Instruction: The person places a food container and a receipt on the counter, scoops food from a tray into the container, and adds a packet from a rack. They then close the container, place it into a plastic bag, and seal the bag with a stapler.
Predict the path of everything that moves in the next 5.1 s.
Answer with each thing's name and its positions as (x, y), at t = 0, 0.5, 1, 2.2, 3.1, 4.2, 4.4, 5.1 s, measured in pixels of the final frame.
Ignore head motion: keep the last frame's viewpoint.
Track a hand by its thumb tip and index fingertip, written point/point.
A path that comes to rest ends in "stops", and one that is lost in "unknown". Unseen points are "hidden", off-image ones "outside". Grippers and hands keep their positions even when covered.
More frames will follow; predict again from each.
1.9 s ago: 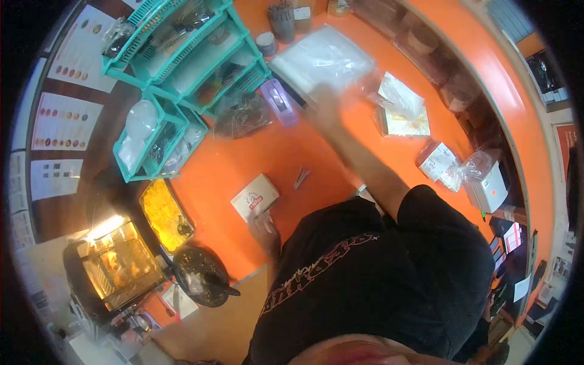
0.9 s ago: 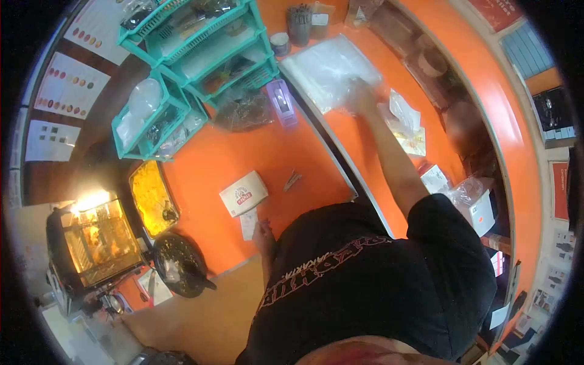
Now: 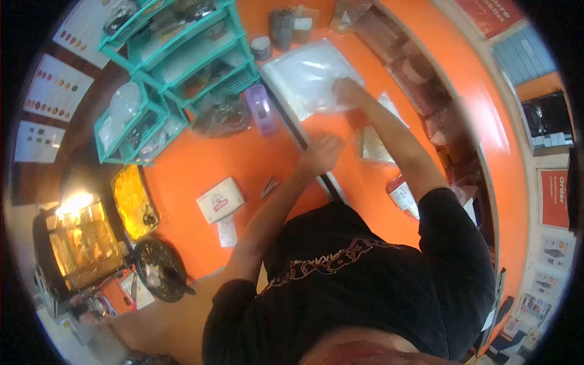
clear plastic carrier bag: (315, 80) (328, 73) (435, 132) (296, 288) (300, 328) outside outside outside
left hand: (330, 152)/(332, 148) (335, 99)/(332, 88) (339, 117)/(341, 103) (281, 251)/(289, 250) (289, 330)/(289, 324) (339, 364)/(334, 364) (356, 360)/(353, 363) outside
right hand: (335, 99)/(335, 93) (345, 98)/(341, 93) (464, 138)/(457, 135) (326, 293)/(326, 284) (285, 329)/(290, 325) outside outside outside

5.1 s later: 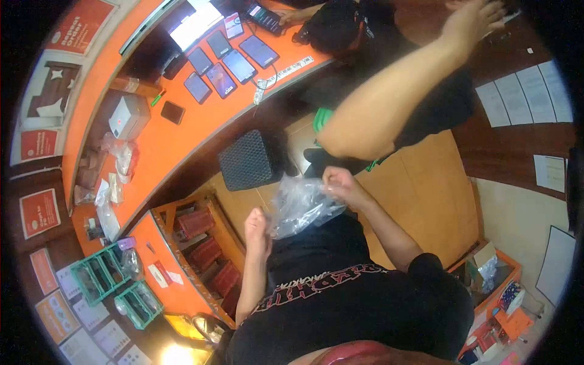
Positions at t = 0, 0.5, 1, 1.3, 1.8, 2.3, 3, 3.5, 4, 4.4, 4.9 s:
clear plastic carrier bag: (301, 205) (290, 207) (280, 209) (268, 204) (247, 224) (183, 256) (200, 261) (205, 223) (217, 218) (220, 216) (211, 206)
left hand: (259, 211)/(259, 222) (278, 213)/(252, 201) (265, 223)/(257, 213) (236, 229)/(229, 223) (217, 248)/(205, 242) (195, 278)/(182, 272) (174, 270)/(175, 267) (179, 258)/(178, 242) (181, 244)/(183, 232) (185, 240)/(186, 229) (187, 237)/(186, 230)
right hand: (330, 176)/(332, 179) (298, 202)/(297, 192) (289, 181)/(286, 177) (295, 182)/(293, 177) (287, 194)/(280, 189) (220, 225)/(210, 220) (214, 240)/(214, 245) (220, 188)/(216, 193) (240, 197)/(231, 189) (238, 193)/(232, 189) (221, 168)/(219, 170)

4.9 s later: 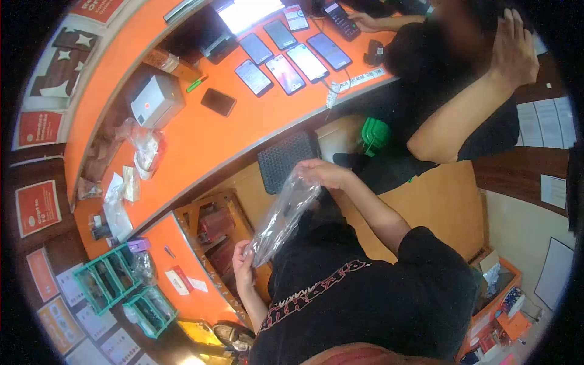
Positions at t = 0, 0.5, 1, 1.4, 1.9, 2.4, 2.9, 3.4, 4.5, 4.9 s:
white food box with red logo: (178, 281) (178, 281) (178, 281) (178, 281) (178, 281) (178, 281) (178, 281) (178, 281) (148, 275) (172, 254)
clear plastic carrier bag: (284, 215) (242, 246) (191, 263) (178, 253) (185, 257) (191, 256) (183, 258) (181, 253) (181, 242) (181, 244)
left hand: (252, 251)/(246, 242) (207, 273)/(207, 266) (168, 290)/(167, 280) (173, 280)/(176, 272) (173, 279)/(172, 277) (178, 265)/(177, 263) (174, 264)/(166, 259) (178, 261)/(168, 258) (158, 279)/(146, 283) (177, 262)/(164, 258)
right hand: (298, 174)/(293, 176) (247, 217)/(245, 217) (177, 244)/(178, 244) (184, 265)/(184, 263) (180, 257)/(180, 255) (182, 248)/(182, 246) (178, 256)/(174, 253) (176, 250)/(167, 248) (172, 248)/(178, 238) (171, 235)/(175, 234)

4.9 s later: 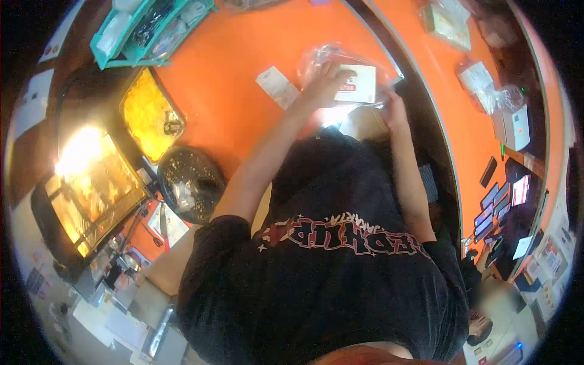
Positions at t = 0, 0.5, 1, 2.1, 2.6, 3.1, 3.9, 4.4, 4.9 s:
white food box with red logo: (354, 84) (340, 78) stops
clear plastic carrier bag: (342, 75) (337, 79) (337, 69) (345, 71) (363, 71) stops
bagged green and yellow box with receipt: (447, 25) (447, 25) (447, 25) (447, 25) (447, 25) (447, 25) (497, 39) hidden hidden
small clear plastic packet: hidden hidden hidden (66, 41) (312, 81) (284, 62) (300, 67) (318, 57) (326, 57)
small clear plastic packet: hidden hidden hidden hidden (323, 96) (450, 83) (523, 62) hidden hidden
left hand: (347, 99)/(355, 74) (336, 81)/(337, 72) (109, 37)/(106, 35) unknown
right hand: (384, 85)/(376, 82) (379, 82)/(387, 77) (388, 75)/(389, 72) (390, 62)/(411, 47) (334, 88)/(338, 45) (470, 71)/(461, 64) unknown

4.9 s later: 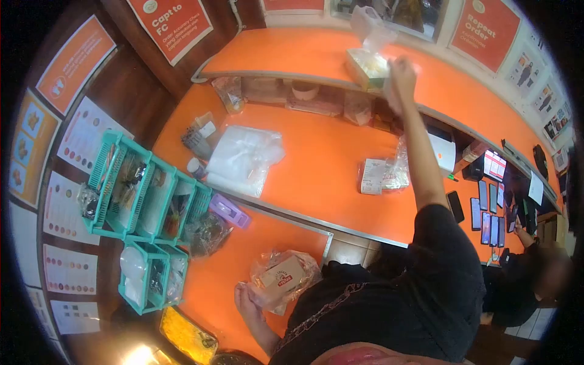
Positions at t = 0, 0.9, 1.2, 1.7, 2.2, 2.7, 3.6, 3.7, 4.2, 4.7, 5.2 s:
white food box with red logo: (282, 277) (282, 277) (282, 277) (282, 277) (282, 277) (282, 277) (266, 301) (263, 307) (259, 322) (259, 322) (247, 313)
clear plastic carrier bag: (285, 277) (289, 278) (285, 288) (295, 297) (281, 305) (271, 293) (266, 300) (265, 300) (269, 295) (273, 281) (273, 280)
small clear plastic packet: (255, 294) (285, 275) hidden hidden hidden hidden hidden hidden hidden hidden hidden
small clear plastic packet: (398, 87) (320, 265) (301, 272) (304, 276) (253, 303) (107, 296) hidden hidden hidden hidden hidden
left hand: (244, 285)/(246, 283) (289, 272)/(287, 267) (297, 260)/(296, 257) (295, 272)/(299, 263) (248, 310)/(250, 307) (113, 307)/(109, 307) (235, 292)/(236, 293) (238, 293)/(238, 293) (255, 290)/(248, 285) (273, 277)/(269, 267) (287, 274)/(277, 266)
right hand: (383, 63)/(389, 59) (306, 255)/(311, 252) (302, 262)/(301, 264) (311, 268)/(314, 262) (281, 292)/(285, 273) (300, 262)/(303, 258) (306, 274)/(299, 258) (293, 290)/(285, 273) (260, 299)/(263, 290) (284, 277)/(281, 254) (268, 278)/(268, 265)

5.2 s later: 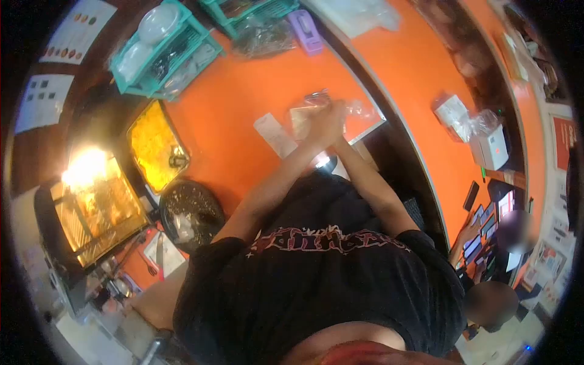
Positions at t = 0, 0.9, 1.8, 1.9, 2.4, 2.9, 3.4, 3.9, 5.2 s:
white food box with red logo: (308, 119) (331, 123) (355, 85) (350, 87) (341, 106) (338, 130) stops
clear plastic carrier bag: (324, 114) (339, 96) (342, 94) (337, 96) (335, 109) (331, 121) (333, 117) (335, 119) (344, 124)
left hand: (341, 118)/(337, 104) (309, 113)/(308, 106) outside outside outside (303, 101)/(306, 101) (341, 128)/(337, 125) (339, 125)/(335, 124) (336, 122)/(336, 120)
right hand: (317, 110)/(323, 98) (337, 93)/(329, 86) (343, 90)/(328, 81) (343, 89)/(332, 82) (328, 105)/(330, 99) (337, 116)/(340, 112) (333, 114)/(340, 113) (339, 120)/(343, 115) (348, 115)/(346, 119)

